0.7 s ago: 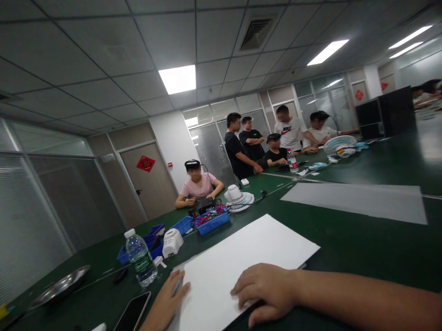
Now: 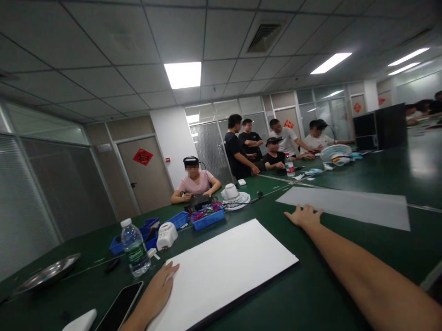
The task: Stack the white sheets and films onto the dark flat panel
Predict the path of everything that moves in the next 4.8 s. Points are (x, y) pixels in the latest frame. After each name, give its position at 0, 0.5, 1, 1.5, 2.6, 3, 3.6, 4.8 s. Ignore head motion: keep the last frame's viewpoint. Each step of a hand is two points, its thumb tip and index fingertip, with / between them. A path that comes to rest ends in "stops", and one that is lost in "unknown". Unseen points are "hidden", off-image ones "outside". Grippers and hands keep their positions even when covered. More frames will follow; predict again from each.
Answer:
dark flat panel: (224, 279) (224, 279) (224, 279) (224, 279) (224, 279) (227, 252) (231, 231) (299, 216)
white sheet: (224, 272) (224, 272) (224, 272) (224, 272) (224, 272) (221, 242) hidden hidden
translucent film: (349, 205) (344, 217) (256, 245) (223, 263) (220, 271) (222, 242) hidden hidden
left hand: (174, 278)/(177, 267) (173, 280)/(175, 266) (176, 275)/(178, 264) (180, 275)/(177, 264) (181, 273)/(180, 264) (177, 280)/(178, 262) (177, 266)/(174, 253) (178, 267)/(173, 255)
right hand: (287, 211)/(301, 205) (283, 216)/(285, 210) (228, 277)/(227, 271) (215, 321)/(213, 307) (225, 313)/(208, 311) (232, 258)/(218, 253) (233, 222)/(233, 220) (261, 197)/(261, 194)

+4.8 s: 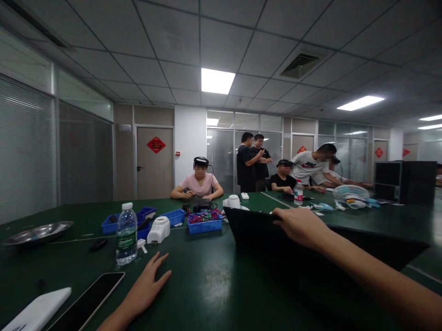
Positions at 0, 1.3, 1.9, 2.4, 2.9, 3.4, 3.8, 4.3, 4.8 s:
dark flat panel: (314, 256) (216, 288) stops
translucent film: hidden (348, 267) (237, 285) (219, 281) (218, 278) (218, 278) (218, 278) (218, 278) hidden
translucent film: hidden hidden hidden hidden hidden (341, 261) (277, 258) (239, 277) (222, 282)
left hand: (169, 270)/(166, 255) (172, 283)/(173, 268) (170, 275)/(168, 258) (163, 285)/(168, 267) (163, 269)/(159, 262) (166, 282)/(164, 264) (171, 285)/(168, 266) (165, 272)/(167, 267) (168, 279)/(168, 264)
right hand: (278, 222)/(277, 219) (281, 250)/(282, 243) outside/(201, 319) outside/(199, 324) (294, 238)/(297, 234) (286, 246)/(289, 239) (258, 263)/(255, 259) (249, 314)/(231, 291) (253, 319)/(228, 310)

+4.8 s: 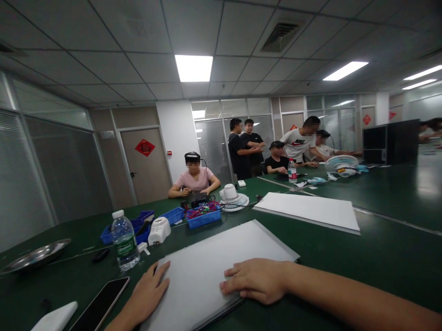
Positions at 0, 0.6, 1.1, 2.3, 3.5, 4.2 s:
white sheet: (311, 210) (311, 210) (311, 210) (326, 228) (217, 270) (217, 270)
right hand: (246, 299)/(221, 296) (257, 234)/(252, 229) (263, 233)/(274, 237) (278, 226)/(278, 218) (271, 223)/(269, 214) unknown

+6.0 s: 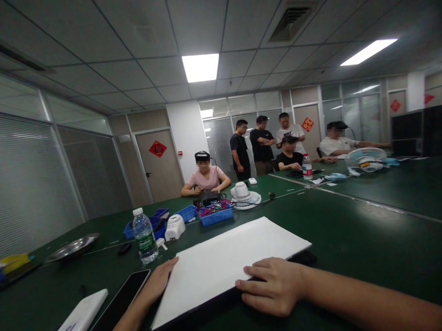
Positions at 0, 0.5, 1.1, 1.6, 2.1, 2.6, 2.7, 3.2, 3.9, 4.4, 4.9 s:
dark flat panel: (231, 273) (237, 256) (260, 234) (322, 228) (307, 219) (237, 289) (228, 288) (226, 281) stops
white sheet: (231, 263) (238, 248) hidden hidden hidden (329, 214) (329, 214) (329, 214) (329, 214) (329, 214) (291, 237)
translucent film: hidden hidden hidden hidden hidden hidden hidden hidden (278, 258) (223, 269) (225, 271)
translucent film: (233, 263) (236, 249) hidden hidden hidden hidden hidden hidden hidden hidden hidden
left hand: (181, 265)/(180, 259) (182, 274)/(184, 258) (177, 270)/(172, 252) (171, 273)/(171, 256) (172, 273)/(170, 254) (157, 255)/(172, 257) (160, 257)/(174, 258) (185, 270)/(182, 260) (182, 264)/(181, 255) (179, 277)/(185, 262) (185, 274)/(184, 264)
right hand: (255, 305)/(247, 299) (261, 263)/(248, 257) (273, 227)/(265, 223) (315, 209)/(312, 206) (299, 194)/(298, 190) (241, 325)/(234, 314) (237, 330)/(234, 318) (285, 221)/(288, 216) (247, 276)/(248, 272) (269, 228)/(264, 219) unknown

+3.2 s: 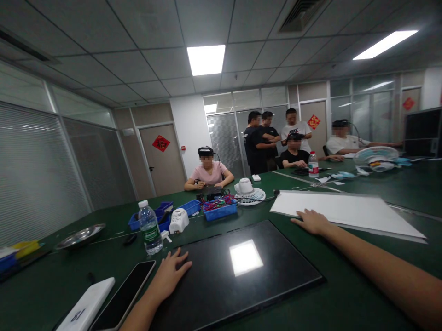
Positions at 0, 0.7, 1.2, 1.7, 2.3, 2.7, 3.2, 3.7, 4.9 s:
white sheet: (342, 211) (342, 211) (342, 211) (303, 233) (251, 262) (238, 266) (233, 267) stops
translucent film: hidden (288, 255) (229, 263) (232, 265) hidden hidden hidden hidden hidden
translucent film: hidden hidden hidden hidden (352, 215) (352, 215) (357, 220) (290, 259) hidden
translucent film: hidden hidden hidden hidden hidden hidden (364, 214) (364, 214) (353, 215)
left hand: (191, 262)/(187, 253) (189, 256)/(187, 248) (185, 269)/(190, 255) (192, 266)/(190, 256) (189, 262)/(184, 252) (187, 269)/(183, 251) (187, 267)/(184, 253) unknown
right hand: (293, 218)/(296, 213) (256, 272)/(256, 268) (277, 225)/(272, 215) unknown

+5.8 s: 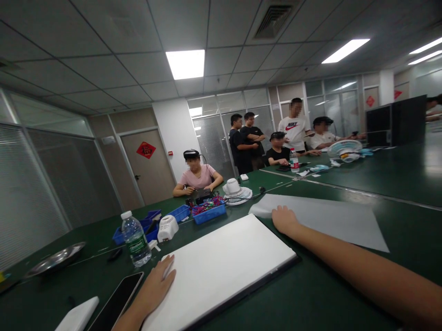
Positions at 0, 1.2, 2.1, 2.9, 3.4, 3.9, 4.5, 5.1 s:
dark flat panel: (218, 272) (218, 272) (217, 267) (228, 244) (294, 226) (301, 210) (237, 262) (220, 264)
white sheet: (216, 266) (216, 266) (216, 256) (218, 234) hidden hidden (305, 192) (305, 192)
translucent film: (325, 220) (213, 261) (213, 254) hidden hidden hidden hidden hidden
left hand: (176, 270)/(174, 257) (170, 271)/(170, 258) (169, 262)/(170, 258) (177, 267)/(177, 254) (173, 270)/(172, 251) (170, 271)/(170, 252) (158, 254)/(169, 255) (175, 268)/(174, 260)
right hand: (273, 220)/(274, 213) (231, 318)/(216, 287) (237, 289)/(226, 284) (241, 224)/(237, 221) (287, 197)/(284, 192) (290, 189)/(289, 188) (238, 279)/(231, 276) (279, 204)/(281, 198)

